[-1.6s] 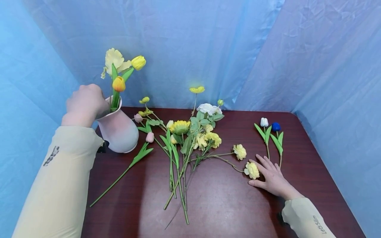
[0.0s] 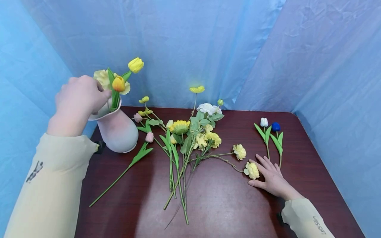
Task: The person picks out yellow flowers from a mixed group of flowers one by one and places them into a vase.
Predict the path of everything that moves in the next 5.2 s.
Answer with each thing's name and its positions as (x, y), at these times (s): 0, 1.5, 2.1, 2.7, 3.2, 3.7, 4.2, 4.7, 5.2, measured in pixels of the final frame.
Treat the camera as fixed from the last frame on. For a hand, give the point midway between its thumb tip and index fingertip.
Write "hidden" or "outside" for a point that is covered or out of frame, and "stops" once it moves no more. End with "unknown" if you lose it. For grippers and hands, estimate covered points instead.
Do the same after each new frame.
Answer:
cream tulip with spread leaves: (171, 153) (169, 152) (161, 145) (155, 111) (130, 70) (103, 73) (98, 92) (93, 106) (93, 106)
left hand: (105, 99) (170, 158) (163, 150) (153, 117) (131, 76) (107, 81) (97, 102) (141, 109) (174, 160)

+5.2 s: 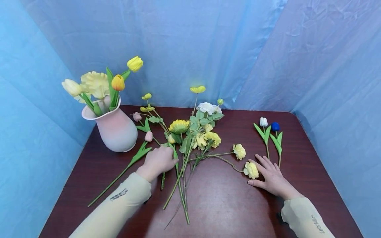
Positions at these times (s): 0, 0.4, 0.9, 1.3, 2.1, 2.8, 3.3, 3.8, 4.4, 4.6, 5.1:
cream-yellow tulip with narrow leaves: (177, 168) (177, 168) (170, 160) (162, 140) (170, 107) (164, 89) (136, 69) (120, 55) (102, 76) (99, 83) (107, 87)
left hand: (174, 160) (176, 168) (170, 159) (162, 139) (162, 109) (156, 93) (134, 70) (120, 56) (104, 84) (100, 95) (114, 93)

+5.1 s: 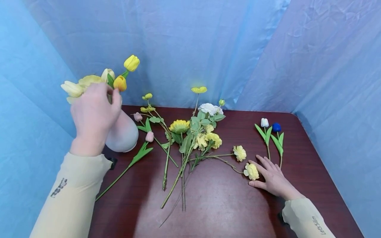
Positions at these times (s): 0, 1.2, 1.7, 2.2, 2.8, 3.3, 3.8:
branching yellow poppy stem: (170, 142) (169, 142) (166, 140) (164, 131) (181, 120) (180, 99) (154, 66)
left hand: (115, 93) (171, 146) (164, 147) (163, 135) (176, 129) (174, 105) (149, 73)

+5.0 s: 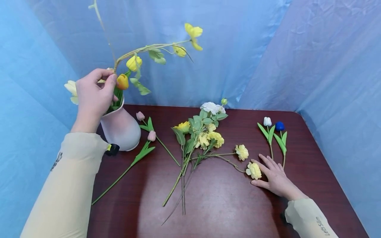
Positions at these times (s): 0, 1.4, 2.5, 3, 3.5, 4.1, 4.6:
branching yellow poppy stem: (116, 65) (98, 72) (120, 101) stops
sunflower: (183, 143) (183, 143) (183, 143) (182, 144) (187, 134) (212, 133) (212, 124)
left hand: (119, 75) (98, 92) (178, 148) (184, 162) (182, 145) (190, 133) (186, 122)

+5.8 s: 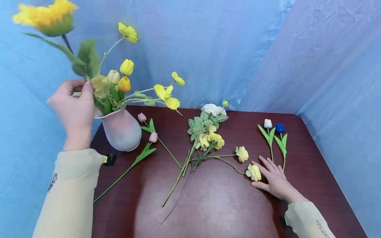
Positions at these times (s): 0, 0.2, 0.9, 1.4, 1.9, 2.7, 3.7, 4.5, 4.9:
sunflower: (83, 69) (69, 76) (90, 106) stops
white rose with leafy stem: (202, 123) (202, 123) (202, 123) (202, 123) (202, 123) (195, 119) (206, 117) (166, 123) (165, 125)
left hand: (91, 81) (82, 91) (119, 116) (180, 140) (191, 155) (186, 147) (197, 148) (156, 150) (155, 149)

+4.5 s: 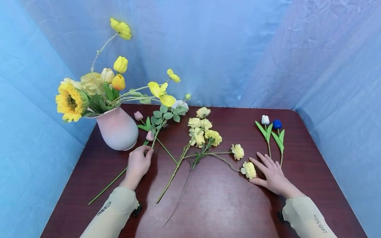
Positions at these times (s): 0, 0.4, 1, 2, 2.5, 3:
pale yellow multi-bloom spray: (188, 147) (188, 147) (188, 147) (194, 127) (208, 115) (238, 112)
yellow carnation: (201, 154) (201, 154) (201, 154) (205, 141) (217, 152) (221, 173)
left hand: (154, 149) (152, 148) (183, 159) (186, 140) (193, 119) (217, 116)

